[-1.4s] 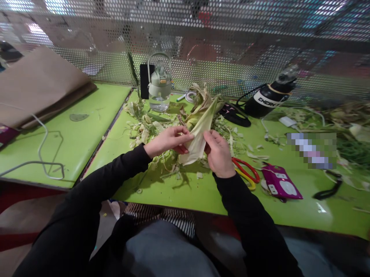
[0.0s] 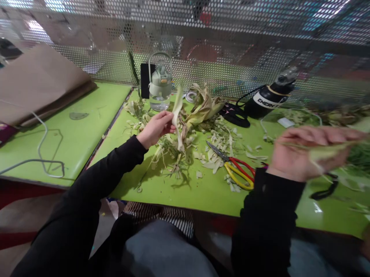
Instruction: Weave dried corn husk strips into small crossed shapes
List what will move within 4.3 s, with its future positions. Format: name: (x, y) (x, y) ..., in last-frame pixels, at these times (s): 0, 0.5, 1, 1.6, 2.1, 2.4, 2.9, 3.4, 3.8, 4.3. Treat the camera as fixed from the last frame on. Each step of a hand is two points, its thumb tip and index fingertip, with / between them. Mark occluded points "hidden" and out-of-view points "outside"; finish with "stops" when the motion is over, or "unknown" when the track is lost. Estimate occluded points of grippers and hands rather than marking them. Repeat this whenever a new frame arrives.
pale green corn husk: (177, 114) (175, 116) (178, 120) (182, 124) (180, 120) (180, 120) (185, 122) (190, 133) (190, 125) (188, 127)
narrow corn husk strip: (321, 150) (212, 138) (207, 148) (202, 155) (202, 159) (202, 159) (202, 159) (202, 159) (202, 159) hidden
red and yellow scissors: (234, 167) (234, 167) (234, 167) (234, 167) (229, 164) (232, 167) (235, 168) (233, 170) (232, 155) (232, 156)
left hand: (172, 116)/(173, 119) (171, 116)/(170, 118) (174, 119)/(174, 122) (178, 122)/(179, 125) (185, 126)/(184, 127) (185, 124)/(184, 123) (189, 130)/(188, 130) (193, 135)/(192, 137) (196, 136)/(189, 138) (188, 143)/(187, 137)
right hand: (350, 130)/(283, 150) (209, 130)/(203, 137) (202, 134)/(198, 139) (199, 135)/(202, 130) (218, 155)/(220, 154) (242, 176)/(243, 173) (226, 180)/(227, 160) (224, 173)/(229, 168) (218, 154)/(216, 143) (188, 151)/(187, 149)

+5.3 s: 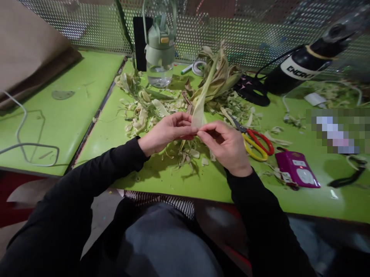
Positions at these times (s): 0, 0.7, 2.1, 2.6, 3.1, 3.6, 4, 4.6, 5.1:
pale green corn husk: (201, 102) (208, 94) (195, 104) (223, 94) (204, 95) (194, 108) (192, 113) (203, 101) (212, 91)
left hand: (197, 130)/(193, 123) (202, 134)/(196, 123) (197, 134)/(194, 127) (207, 140)/(199, 127) (197, 130)/(192, 124) (193, 134)/(191, 124) (194, 139)/(197, 126) (199, 143)/(199, 126) (200, 137)/(200, 126)
right hand: (198, 132)/(199, 134) (199, 130)/(203, 129) (200, 134)/(199, 135) (203, 132)/(205, 135) (200, 135)/(198, 134) (197, 137)/(196, 133) (201, 138)/(194, 136) (201, 136)/(199, 135) (200, 133)/(206, 126)

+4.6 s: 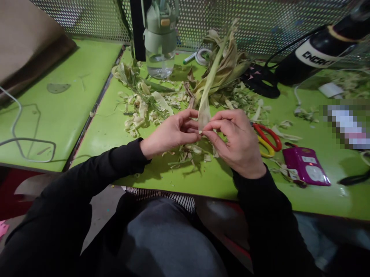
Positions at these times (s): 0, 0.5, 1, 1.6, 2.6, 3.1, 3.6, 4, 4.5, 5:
pale green corn husk: (207, 92) (218, 80) (230, 85) (207, 93) (216, 73) (184, 68) (179, 73) (177, 58) (185, 108) (214, 99)
left hand: (202, 138)/(202, 120) (203, 132)/(203, 120) (204, 133)/(201, 124) (197, 130)/(195, 127) (188, 108)/(185, 107) (172, 106)/(166, 106) (167, 97)/(158, 98) (166, 93)/(156, 94) (185, 112)/(171, 112) (185, 120)/(176, 119)
right hand: (205, 131)/(202, 130) (204, 128)/(210, 120) (201, 127)/(209, 125) (202, 130)/(202, 131) (166, 222)/(167, 225) (132, 208)/(130, 197) unknown

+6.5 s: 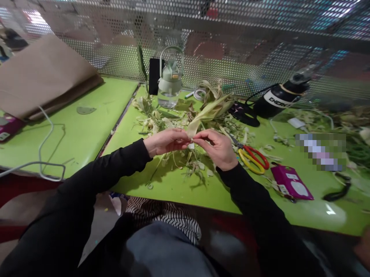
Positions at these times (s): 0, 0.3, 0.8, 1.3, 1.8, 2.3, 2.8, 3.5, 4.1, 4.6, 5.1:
pale green corn husk: (199, 119) (213, 116) (213, 127) (209, 140) (217, 131) (211, 146) (199, 156) (209, 144) (188, 150) (215, 136) (194, 149)
left hand: (190, 139)/(187, 138) (194, 138)/(189, 136) (193, 139)/(189, 139) (193, 140)/(189, 138) (198, 141)/(192, 140) (194, 141)/(189, 139) (194, 140)/(190, 139) (194, 140)/(192, 140) (195, 142)/(193, 141) (196, 147)/(192, 144) (193, 140)/(189, 142)
right hand: (192, 140)/(192, 140) (196, 136)/(197, 138) (197, 139)/(202, 136) (193, 140)/(199, 137) (197, 135)/(199, 139) (195, 140)/(198, 136) (194, 142)/(195, 139) stops

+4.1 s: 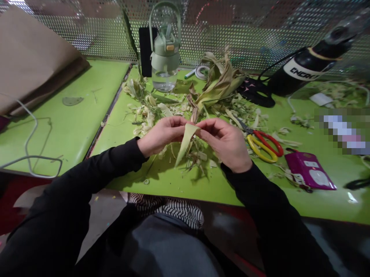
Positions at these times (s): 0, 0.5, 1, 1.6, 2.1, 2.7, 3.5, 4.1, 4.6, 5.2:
pale green corn husk: (187, 139) (220, 121) (194, 138) (213, 135) (204, 129) (197, 112) (207, 118) (199, 136) (197, 123) (194, 125)
right hand: (194, 130)/(195, 128) (196, 127)/(196, 131) (195, 129)/(196, 128) (193, 132)/(198, 130) (202, 128)/(199, 126) (195, 132)/(198, 129) (195, 130)/(200, 130) (194, 129)/(198, 130) (190, 132)/(196, 132) (194, 128)/(197, 129)

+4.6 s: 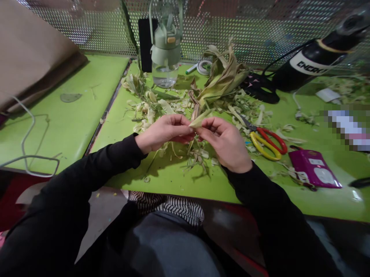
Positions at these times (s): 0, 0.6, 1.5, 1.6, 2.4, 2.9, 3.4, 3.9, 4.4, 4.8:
pale green corn husk: (199, 119) (196, 122) (190, 130) (191, 128) (189, 130) (193, 128) (202, 127) (206, 117) (191, 132) (204, 128)

